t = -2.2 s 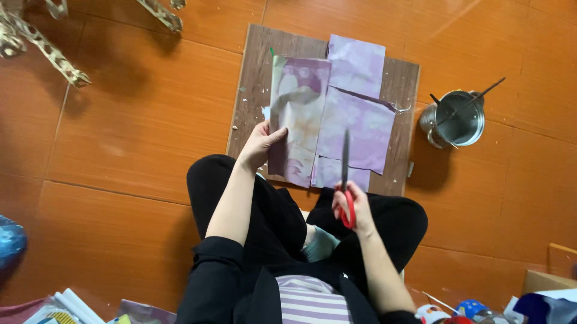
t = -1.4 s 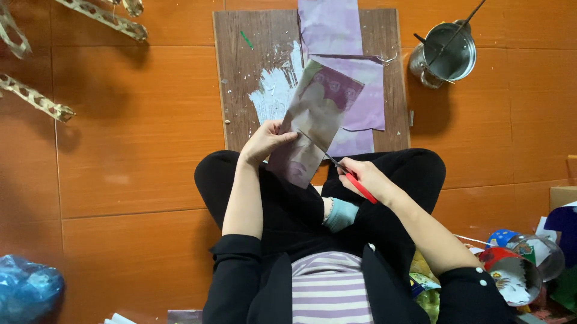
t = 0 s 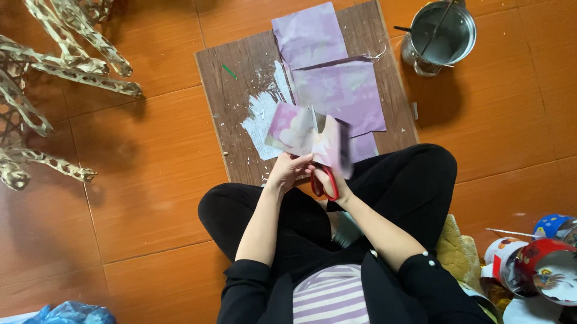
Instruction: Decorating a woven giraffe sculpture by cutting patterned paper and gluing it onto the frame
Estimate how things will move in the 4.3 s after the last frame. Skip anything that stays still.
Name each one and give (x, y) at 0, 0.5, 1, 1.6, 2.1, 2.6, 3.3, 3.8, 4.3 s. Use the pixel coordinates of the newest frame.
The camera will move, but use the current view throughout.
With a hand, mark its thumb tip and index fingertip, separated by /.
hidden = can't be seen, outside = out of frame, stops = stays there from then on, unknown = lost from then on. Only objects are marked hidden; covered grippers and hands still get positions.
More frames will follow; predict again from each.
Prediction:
red-handled scissors: (321, 167) (321, 172) (355, 125) (353, 119) (353, 119) (353, 119) (353, 119) (353, 119) (344, 124)
notched purple floral paper: (308, 135) (325, 145) (285, 123) (308, 142) (401, 139) (481, 110) (470, 122) stops
long purple floral paper strip: (310, 40) (310, 40) (310, 40) (310, 40) (310, 40) (310, 40) (310, 40) (310, 40) (297, 67)
small paper offcut: hidden (323, 132) (323, 132) (323, 132) (323, 132) (312, 143) (331, 143) (406, 109) (403, 121)
left hand: (312, 154)/(306, 156) (311, 158)/(307, 164) (281, 150)/(279, 140) (295, 154)/(293, 150) (280, 144)/(286, 140) (307, 150)/(304, 138) (325, 153)/(322, 145) (288, 133)/(285, 127) (288, 127)/(280, 123)
right hand: (311, 167)/(313, 188) (312, 168)/(310, 176) (349, 139)/(356, 127) (346, 142)/(342, 138) (439, 132)/(440, 123) (465, 128)/(468, 124) (337, 140)/(334, 137) (400, 120)/(406, 109) (355, 154)/(354, 128)

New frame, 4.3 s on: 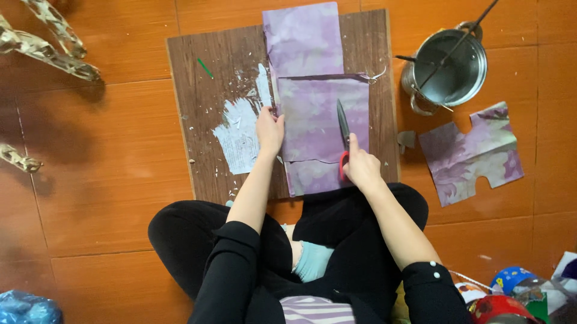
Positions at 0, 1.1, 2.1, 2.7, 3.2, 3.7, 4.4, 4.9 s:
red-handled scissors: (346, 142) (338, 141) (285, 187) (287, 173) (284, 154) (296, 139) (373, 124) (372, 125)
long purple floral paper strip: (305, 59) (150, 113) (257, 143) (266, 146) (265, 147) (267, 150) (353, 124) (347, 115)
left hand: (282, 118)/(274, 111) (171, 103)/(165, 99) (272, 151)/(273, 158) (273, 160)/(271, 168) (272, 161)/(270, 171) (288, 164)/(288, 166) (322, 165)/(323, 151) (340, 166)/(339, 150)
right hand: (349, 164)/(353, 135) (344, 151)/(351, 129) (288, 180)/(285, 181) (284, 163)/(283, 171) (278, 145)/(281, 155) (292, 153)/(296, 138) (368, 138)/(370, 124) (368, 144)/(370, 129)

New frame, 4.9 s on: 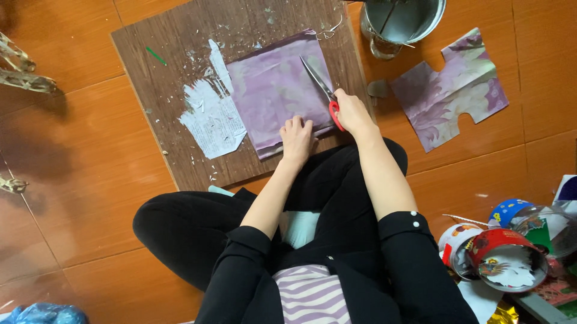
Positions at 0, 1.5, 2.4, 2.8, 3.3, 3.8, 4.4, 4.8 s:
red-handled scissors: (330, 95) (361, 121) stops
stack of purple floral paper squares: (282, 95) (189, 156) (266, 122) (276, 109) (278, 91) (246, 102) stops
left hand: (315, 143)/(310, 127) (132, 174)/(131, 171) (222, 123)/(228, 121) (265, 138)/(247, 134) (266, 107)/(247, 91) (154, 191)/(138, 187) (209, 303)/(197, 317) (200, 303)/(192, 306)
right hand: (337, 115)/(336, 99) (296, 122)/(294, 117) (291, 108)/(294, 108) (304, 114)/(316, 97) (307, 122)/(302, 106) (295, 98)/(293, 88) (298, 98)/(297, 100) (295, 103)/(294, 101)

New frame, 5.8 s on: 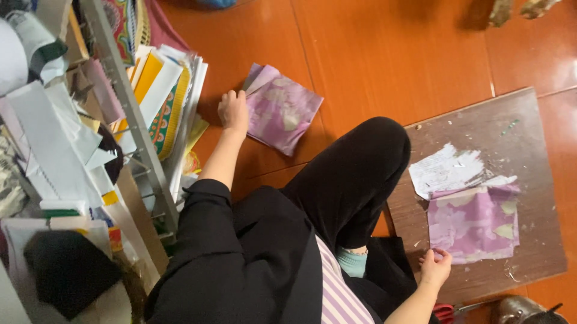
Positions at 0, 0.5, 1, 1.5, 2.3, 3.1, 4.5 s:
long pink-purple floral paper strip: (279, 108) (418, 30) (393, 37) (337, 58) (364, 67) stops
left hand: (243, 95)/(241, 93) (368, 26)/(378, 21) (308, 8)/(311, 5) (337, 39)/(347, 28) (426, 189)/(433, 172) (426, 172)/(430, 153) (327, 77)/(326, 64)
right hand: (432, 250)/(437, 248) (426, 245)/(431, 245) (414, 247)/(419, 247) (419, 256)/(423, 256) (426, 239)/(451, 252) outside (458, 280)/(461, 285)

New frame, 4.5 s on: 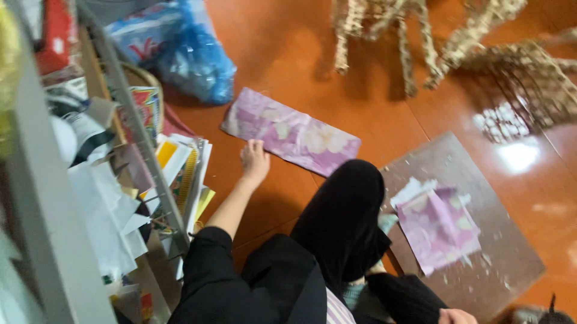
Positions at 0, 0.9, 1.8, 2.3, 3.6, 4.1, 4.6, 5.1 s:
left hand: (266, 152)/(263, 142) (246, 143)/(236, 134) (241, 156)/(230, 141) (242, 155)/(231, 142) (297, 198)/(293, 193) (308, 186)/(305, 185) (314, 235)/(320, 235) (283, 217)/(288, 219)
right hand: (440, 306)/(444, 310) (310, 6)/(316, 1) outside outside outside outside outside (325, 259)/(331, 254)

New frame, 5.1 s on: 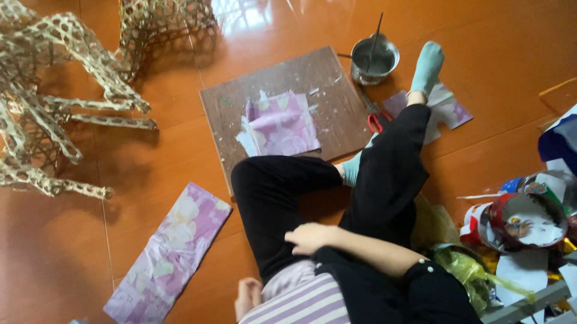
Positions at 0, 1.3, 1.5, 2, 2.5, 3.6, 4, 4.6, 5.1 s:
notched purple floral paper: (436, 110) (436, 110) (436, 110) (421, 125) (423, 111) stops
metal glue pot with sticks: (373, 60) (373, 60) (373, 60) (373, 60) (373, 60) (373, 60) (355, 60) (325, 83) (322, 92)
left hand: (257, 288)/(258, 284) (223, 267)/(222, 266) (197, 252)/(195, 251) (313, 223)/(312, 225) (241, 187)/(235, 180) (276, 190)/(277, 188) (275, 189)/(271, 189) (279, 198)/(273, 194) (281, 190)/(276, 189)
right hand: (295, 253)/(293, 242) (268, 234)/(266, 224) (268, 242)/(269, 230) (383, 140)/(385, 138) (405, 140)/(412, 128) (397, 124)/(400, 127) (363, 91)/(359, 92) (330, 98)/(331, 95) (397, 125)/(406, 121)

